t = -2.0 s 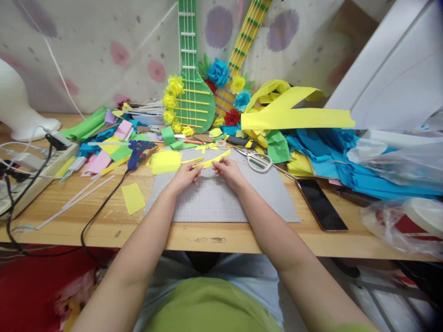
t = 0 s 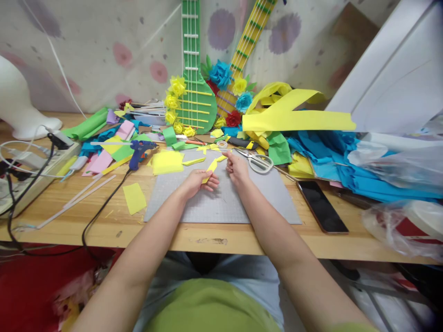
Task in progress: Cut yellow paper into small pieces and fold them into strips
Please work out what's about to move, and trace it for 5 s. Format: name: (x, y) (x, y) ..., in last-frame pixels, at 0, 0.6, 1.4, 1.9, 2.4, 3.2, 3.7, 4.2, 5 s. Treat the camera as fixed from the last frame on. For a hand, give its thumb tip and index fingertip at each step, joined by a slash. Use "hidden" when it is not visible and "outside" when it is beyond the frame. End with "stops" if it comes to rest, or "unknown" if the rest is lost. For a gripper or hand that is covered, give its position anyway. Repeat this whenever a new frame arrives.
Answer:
folded yellow paper strip: (213, 167) (217, 164) (224, 154) (226, 156) (225, 151) (221, 153) stops
small yellow paper piece: (167, 161) (167, 161) (167, 161) (167, 161) (167, 161) (172, 160) (168, 157) (218, 172) (212, 174)
left hand: (214, 171)/(217, 177) (216, 170)/(217, 179) (220, 159)/(212, 155) (219, 158)/(217, 154) (221, 154)/(221, 153) (167, 171)/(171, 165) (162, 154)/(161, 153) (212, 176)/(214, 176) (201, 174)/(199, 168)
right hand: (223, 152)/(220, 156) (219, 156)/(227, 165) (240, 145)/(242, 155) (239, 149)/(242, 155) (237, 152)/(239, 155) (228, 157)/(231, 158) (228, 158)/(230, 159) (229, 176)/(218, 165) (221, 177)/(222, 167)

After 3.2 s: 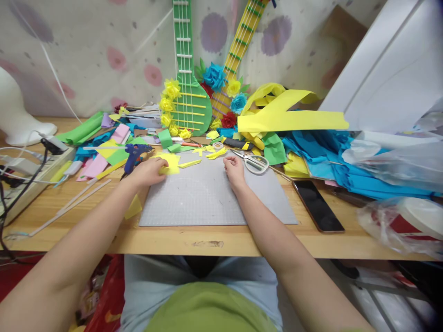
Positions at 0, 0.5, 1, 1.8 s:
small yellow paper piece: (168, 163) (163, 161) (214, 174) (208, 176)
left hand: (163, 175)/(167, 168) (157, 157)/(157, 156) (208, 178)/(211, 178) (198, 176)/(195, 171)
right hand: (224, 159)/(226, 160) (224, 160)/(226, 160) (225, 178)/(214, 167) (217, 179)/(218, 169)

